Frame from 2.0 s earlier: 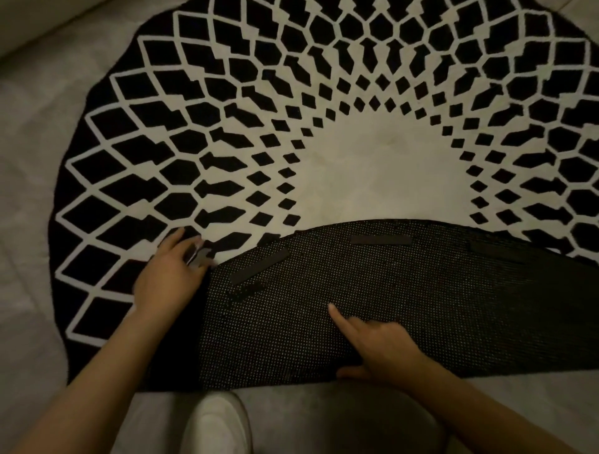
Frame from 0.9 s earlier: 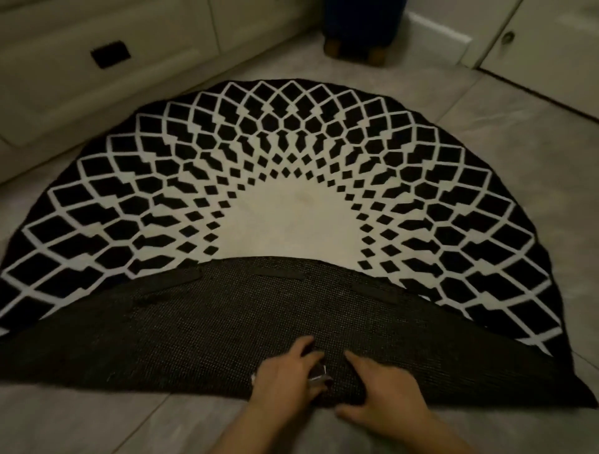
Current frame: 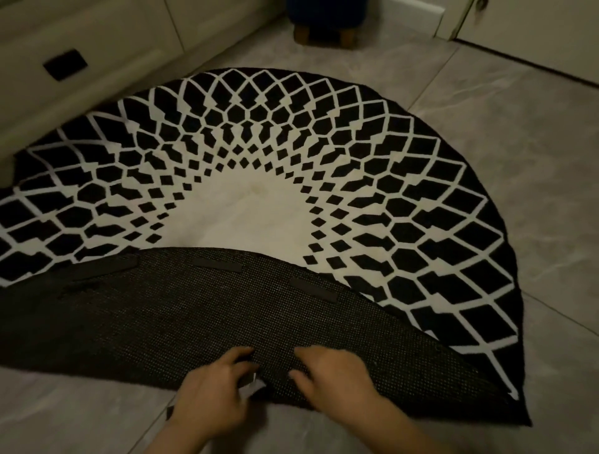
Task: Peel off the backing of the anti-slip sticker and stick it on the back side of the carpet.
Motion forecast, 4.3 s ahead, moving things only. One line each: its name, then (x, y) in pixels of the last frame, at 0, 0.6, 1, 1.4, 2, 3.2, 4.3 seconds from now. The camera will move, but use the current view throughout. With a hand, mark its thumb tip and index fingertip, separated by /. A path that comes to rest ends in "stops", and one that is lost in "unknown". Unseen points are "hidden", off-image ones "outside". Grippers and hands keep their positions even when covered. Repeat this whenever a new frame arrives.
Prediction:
round black-and-white patterned rug: (239, 225) (245, 222) (237, 229) (227, 232) (237, 232) (237, 236) (235, 271)
bundle of anti-slip sticker strips: (245, 388) (288, 279) (219, 315) (200, 329) (154, 373) (285, 394) outside
left hand: (266, 383)/(266, 355) (299, 275)/(281, 261) (238, 330)/(231, 323) (220, 366)/(212, 352) (166, 394)/(150, 397) (272, 420)/(265, 383) outside/(187, 444)
right hand: (289, 363)/(294, 342) (424, 342)/(424, 343) (393, 298)/(387, 291) (385, 295)/(377, 290) (383, 276)/(388, 260) (390, 297)/(373, 267) (334, 451)/(343, 437)

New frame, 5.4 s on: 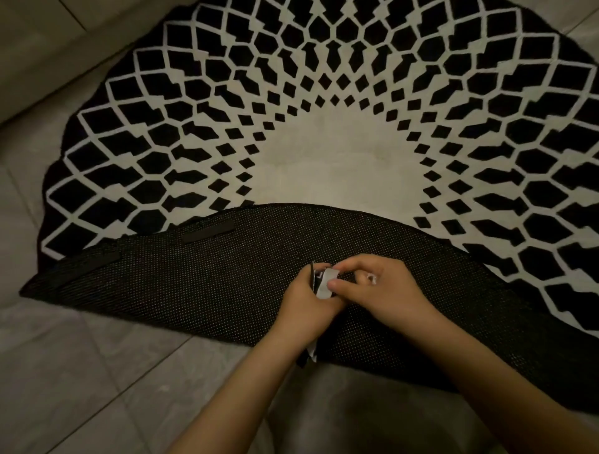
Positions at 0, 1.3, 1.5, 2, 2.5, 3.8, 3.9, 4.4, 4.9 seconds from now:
bundle of anti-slip sticker strips: (316, 292) (315, 308) (314, 306) (311, 322) (252, 279) (292, 288) (298, 293) (362, 286) (387, 285)
black anti-slip sticker strip: (328, 284) (352, 312) (360, 313) (377, 326) (310, 280) (349, 279) (356, 274) (416, 242) (416, 246)
wad of white backing paper: (373, 279) (402, 288) (402, 286) (390, 300) (377, 314) hidden hidden (448, 292) (446, 283)
left hand: (347, 288)/(335, 264) (356, 280)/(352, 286) (354, 278)/(351, 284) (353, 276)/(351, 296) (272, 262)/(275, 271) (315, 266)/(315, 277) (323, 264)/(321, 272) (370, 282)/(371, 261) (372, 276)/(405, 237)
right hand: (325, 280)/(329, 268) (360, 278)/(358, 264) (359, 278)/(358, 264) (361, 282)/(357, 286) (348, 309)/(348, 311) (375, 297)/(369, 285) (387, 284)/(381, 279) (425, 251)/(440, 262) (417, 245)/(420, 249)

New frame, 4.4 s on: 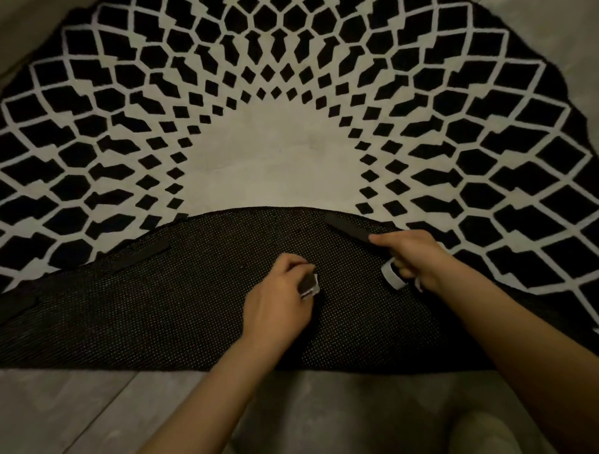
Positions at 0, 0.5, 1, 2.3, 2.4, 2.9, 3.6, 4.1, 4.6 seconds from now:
bundle of anti-slip sticker strips: (307, 286) (335, 279) (332, 277) (322, 275) (316, 271) (282, 316) (270, 294) (247, 292) (262, 287)
black anti-slip sticker strip: hidden hidden hidden hidden hidden hidden (282, 303) (313, 265) (306, 273)
wad of white backing paper: (395, 275) (394, 266) (394, 267) hidden hidden (407, 291) (330, 309) (376, 324) (376, 322)
left hand: (314, 280)/(314, 257) (319, 273)/(346, 227) (316, 278)/(334, 226) (322, 280)/(328, 231) (321, 273)/(319, 236) (299, 255)/(311, 256) (282, 248)/(277, 251) (253, 239)/(248, 246) (292, 249)/(282, 252)
right hand: (368, 238)/(383, 247) (361, 233)/(366, 236) (357, 235)/(371, 240) (398, 261)/(384, 230) (398, 255)/(399, 230) (364, 245)/(351, 246) (284, 322)/(292, 304) (323, 290)/(323, 295) (320, 296)/(321, 300)

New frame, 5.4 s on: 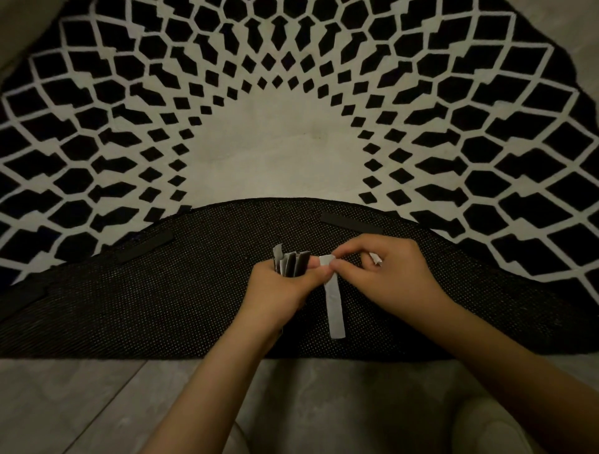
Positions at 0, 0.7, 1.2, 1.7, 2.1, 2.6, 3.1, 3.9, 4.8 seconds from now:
round black-and-white patterned rug: (276, 161) (276, 161) (276, 161) (276, 161) (276, 161) (276, 161) (276, 161) (279, 159) (236, 160)
bundle of anti-slip sticker strips: (290, 270) (284, 308) (244, 268) (219, 262) (265, 260) (269, 259) (284, 259) (256, 299) (187, 358)
black anti-slip sticker strip: (333, 297) (343, 295) (292, 276) (269, 271) (304, 276) (311, 275) (327, 276) (519, 239) (413, 252)
wad of white backing paper: (376, 259) (374, 279) (371, 297) (389, 271) (392, 293) (405, 287) (377, 281) hidden (450, 281)
left hand: (331, 266)/(324, 261) (331, 281)/(325, 287) (261, 265)/(260, 275) (230, 256)/(230, 265) (273, 249)/(273, 264) (280, 248)/(277, 261) (299, 251)/(300, 262) (281, 304)/(257, 297) (174, 369)/(194, 331)
right hand: (329, 261)/(329, 256) (332, 275)/(332, 274) (333, 284)/(333, 292) (371, 221)/(374, 228) (350, 249)/(335, 267) (360, 257)/(348, 246) (342, 293)/(340, 290) (515, 249)/(496, 265) (408, 274)/(402, 279)

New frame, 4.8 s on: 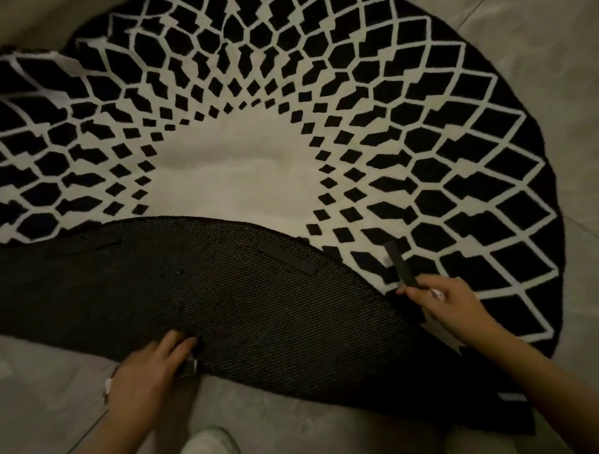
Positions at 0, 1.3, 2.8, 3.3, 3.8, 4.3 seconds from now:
round black-and-white patterned rug: (234, 176) (225, 153) (219, 155) (219, 155) (221, 158) (214, 168)
bundle of anti-slip sticker strips: (183, 369) (342, 272) (147, 243) (218, 204) (132, 260) (13, 338)
black anti-slip sticker strip: (402, 267) (456, 246) (408, 237) (411, 234) (401, 236) (398, 238)
wad of white backing paper: (437, 295) hidden (431, 266) (433, 264) hidden hidden
left hand: (169, 381)/(190, 343) (357, 280)/(355, 271) (168, 253)/(141, 250) (214, 207)/(224, 192) unknown
right hand: (398, 287)/(391, 292) (456, 259)/(435, 266) (409, 254)/(399, 239) (413, 251)/(406, 234) (404, 253)/(395, 243) (401, 254)/(390, 245)

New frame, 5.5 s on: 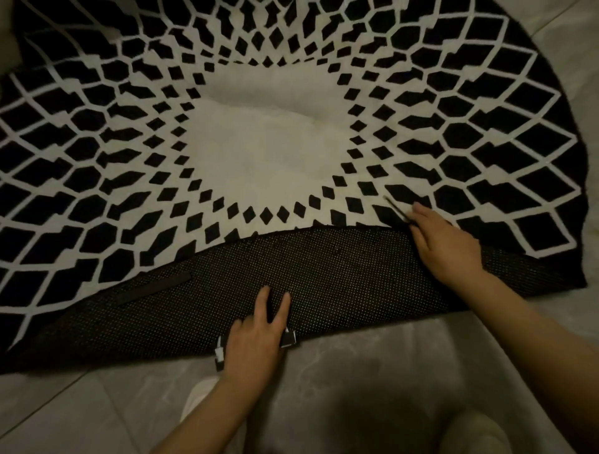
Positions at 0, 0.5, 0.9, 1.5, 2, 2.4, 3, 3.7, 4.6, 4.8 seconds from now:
round black-and-white patterned rug: (269, 139) (275, 136) (347, 131) (387, 121) stops
bundle of anti-slip sticker strips: (279, 341) (282, 325) (324, 291) (325, 310) (344, 275) (356, 291) (375, 291) stops
black anti-slip sticker strip: (401, 211) (414, 229) (439, 238) (477, 252) (436, 249) (438, 252) (440, 265) (434, 269) (438, 269) (442, 272)
wad of white backing paper: hidden hidden hidden hidden (479, 264) (487, 276) (488, 282) (480, 280) hidden hidden
left hand: (263, 352)/(280, 304) (258, 334)/(285, 295) (321, 273)/(339, 249) (295, 324)/(327, 289) (363, 279)/(361, 259) (355, 283)/(356, 260) (389, 290)/(430, 263) (385, 295)/(426, 262) (381, 294)/(427, 261) (380, 292)/(428, 260)
right hand: (411, 225)/(409, 211) (420, 236)/(415, 218) (475, 273)/(473, 255) (491, 269)/(487, 254) (454, 254)/(440, 236) (456, 263)/(452, 256) (454, 267)/(451, 263) (449, 272)/(463, 269) (463, 295)/(460, 262) (467, 301)/(465, 270)

